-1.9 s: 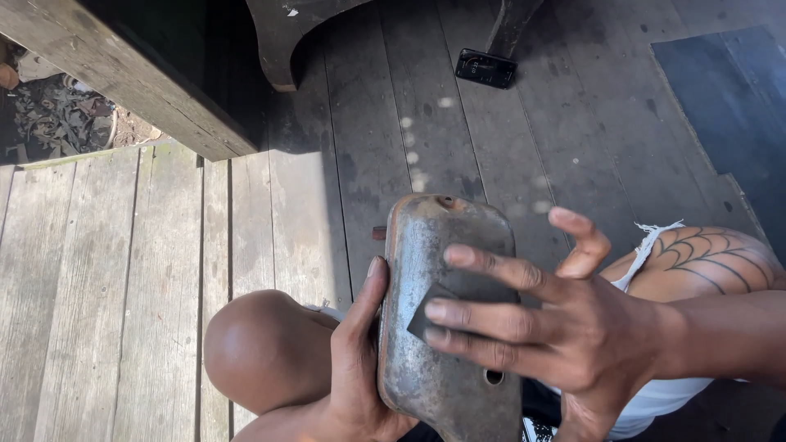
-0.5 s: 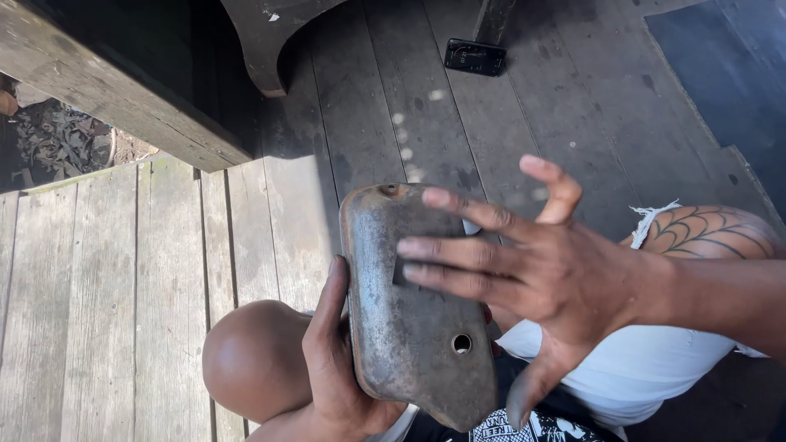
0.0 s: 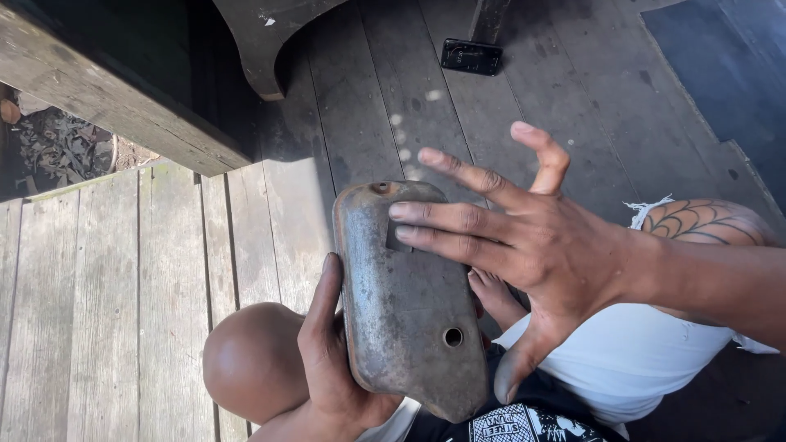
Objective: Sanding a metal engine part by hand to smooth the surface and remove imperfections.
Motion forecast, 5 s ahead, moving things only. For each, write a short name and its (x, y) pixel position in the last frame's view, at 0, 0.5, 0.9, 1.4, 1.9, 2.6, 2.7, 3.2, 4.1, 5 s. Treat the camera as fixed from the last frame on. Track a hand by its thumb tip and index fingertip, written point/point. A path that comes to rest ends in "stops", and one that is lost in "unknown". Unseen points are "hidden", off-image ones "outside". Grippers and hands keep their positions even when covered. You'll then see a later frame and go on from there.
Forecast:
rusty metal engine cover: (407, 295) (400, 291) (401, 291) (400, 288) (403, 292) (422, 304) (419, 300) (415, 295) (405, 287) (401, 292)
small dark piece of sandpaper: (407, 230) (400, 295) (401, 268) (401, 342) (406, 377) (403, 232) (397, 277) (400, 314) (399, 323) (398, 292)
left hand: (325, 268)/(394, 241) (317, 269)/(389, 244) (317, 270)/(388, 241) (319, 272)/(393, 245) (322, 274)/(396, 250) (342, 274)/(403, 245) (341, 271)/(406, 246) (336, 271)/(404, 249) (324, 269)/(393, 241) (319, 272)/(391, 242)
right hand: (518, 423)/(404, 247) outside/(402, 307) (509, 436)/(400, 284) (515, 428)/(406, 352) outside/(413, 379) (513, 410)/(401, 249) (517, 441)/(399, 297) (515, 441)/(403, 324) outside/(402, 329) outside/(399, 299)

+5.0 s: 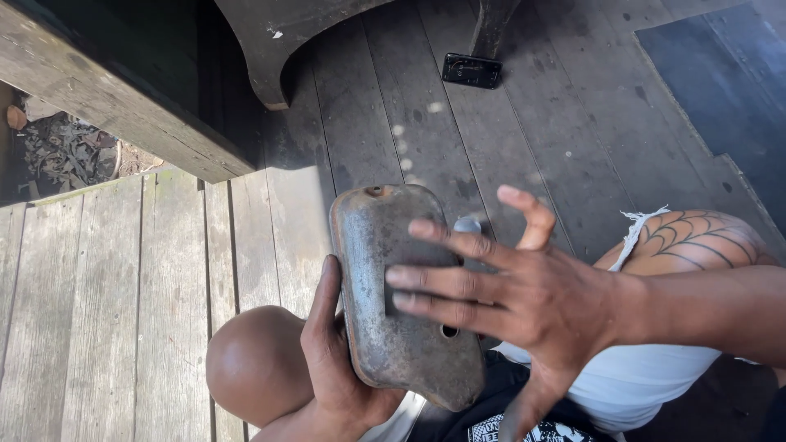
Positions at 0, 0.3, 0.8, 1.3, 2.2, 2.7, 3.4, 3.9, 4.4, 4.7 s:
rusty metal engine cover: (404, 293) (402, 290) (392, 290) (390, 290) (403, 299) (411, 305) (411, 299) (416, 305) (404, 301) (412, 298)
small dark piece of sandpaper: (403, 291) (412, 225) (415, 225) (410, 245) (409, 212) (410, 204) (402, 362) (405, 361) (414, 381) (414, 252)
left hand: (324, 272)/(395, 244) (321, 270)/(390, 243) (310, 273)/(378, 242) (306, 274)/(375, 241) (322, 277)/(390, 246) (331, 276)/(396, 248) (333, 277)/(401, 251) (338, 276)/(411, 253) (328, 275)/(400, 246) (331, 271)/(399, 245)
right hand: outside/(404, 298) (507, 402)/(408, 244) (511, 402)/(412, 243) (500, 415)/(404, 265) (493, 382)/(406, 228) (498, 377)/(409, 221) (520, 436)/(407, 367) (517, 431)/(410, 364) (529, 441)/(418, 384) (519, 414)/(410, 274)

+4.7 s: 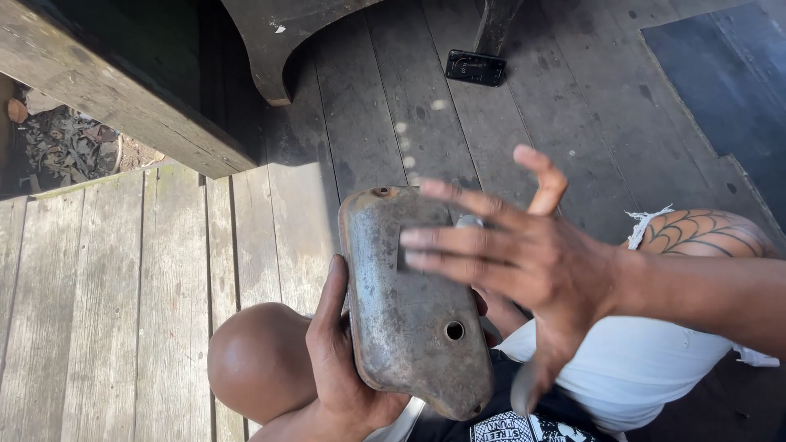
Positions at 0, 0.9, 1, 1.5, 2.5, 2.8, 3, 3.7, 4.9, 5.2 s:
rusty metal engine cover: (413, 297) (410, 292) (405, 286) (388, 283) (375, 291) (383, 291) (378, 286) (390, 292) (384, 285) (390, 290)
small dark piece of sandpaper: (415, 250) (420, 220) (410, 284) (405, 317) (404, 364) (409, 241) (404, 347) (414, 215) (406, 293) (414, 222)
left hand: (331, 270)/(400, 244) (328, 268)/(396, 240) (323, 265)/(395, 235) (310, 271)/(381, 241) (299, 282)/(355, 248) (302, 279)/(361, 245) (298, 276)/(363, 240) (305, 279)/(370, 242) stops
right hand: (520, 414)/(411, 273) (518, 397)/(418, 240) (523, 436)/(409, 299) outside/(404, 323) (510, 402)/(406, 370) (504, 415)/(403, 261) outside/(403, 350) (500, 371)/(414, 233) (507, 441)/(405, 303) (500, 377)/(413, 239)

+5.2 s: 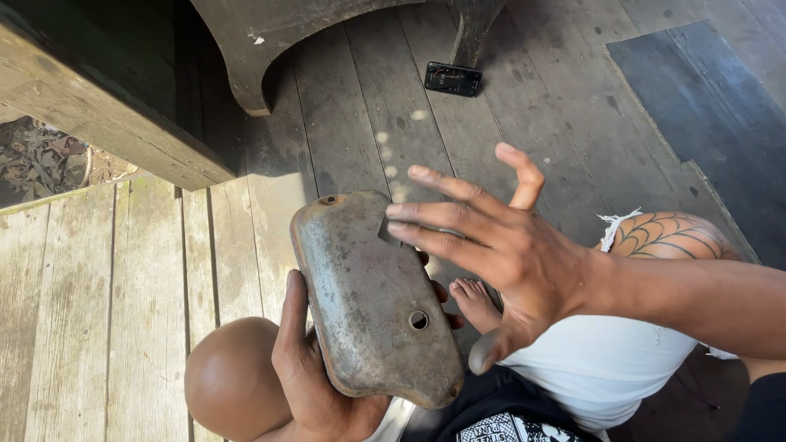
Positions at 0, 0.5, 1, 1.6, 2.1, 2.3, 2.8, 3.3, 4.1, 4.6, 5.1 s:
small dark piece of sandpaper: (394, 227) (390, 237) (393, 266) (395, 331) (401, 319) (402, 325) (404, 348) (398, 352) (401, 333) (401, 299) (408, 274)
right hand: (480, 375)/(394, 244) (477, 399)/(389, 257) (486, 429)/(392, 282) outside/(391, 335) outside/(397, 317) (500, 437)/(403, 327) (496, 433)/(404, 339) (493, 438)/(399, 342) (494, 434)/(400, 334) (496, 422)/(402, 309) (494, 421)/(408, 311)

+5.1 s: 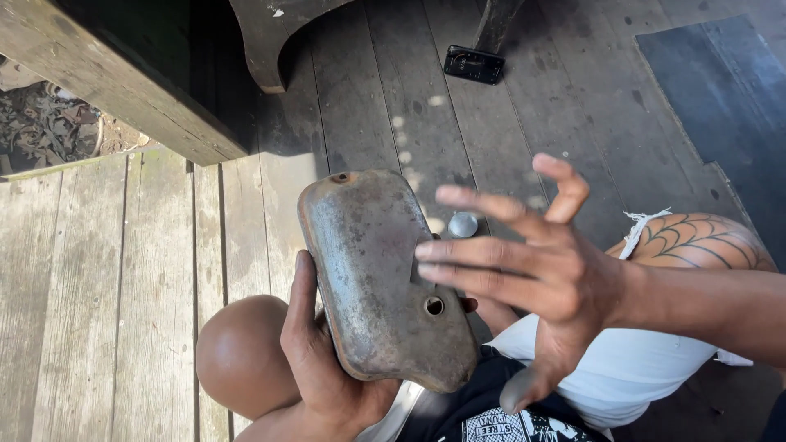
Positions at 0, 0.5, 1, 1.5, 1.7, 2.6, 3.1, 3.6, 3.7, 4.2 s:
small dark piece of sandpaper: (427, 264) (429, 286) (429, 318) (421, 335) (421, 277) (421, 312) (412, 302) (410, 267) (411, 329) (416, 331)
right hand: (512, 419)/(425, 302) (519, 440)/(426, 322) (528, 432)/(430, 333) (519, 431)/(425, 337) (508, 428)/(414, 310) (505, 419)/(419, 310) (493, 414)/(410, 309) (481, 416)/(408, 299) (493, 430)/(414, 332) outside/(416, 331)

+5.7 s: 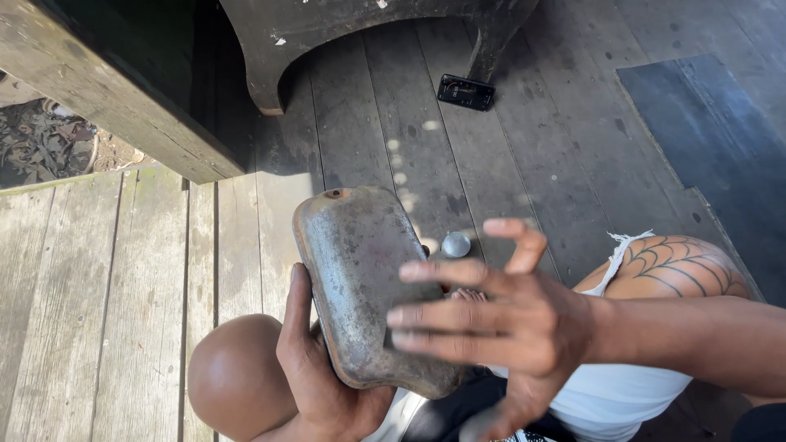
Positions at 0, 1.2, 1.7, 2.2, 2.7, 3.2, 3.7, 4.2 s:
small dark piece of sandpaper: (402, 327) (398, 325) (404, 319) (404, 314) (401, 274) (406, 274) (411, 272) (409, 300)
right hand: (464, 421)/(401, 324) (490, 440)/(398, 329) (476, 412)/(403, 302) outside/(403, 341) outside/(403, 345) outside/(407, 342) outside/(408, 343) outside/(407, 343)

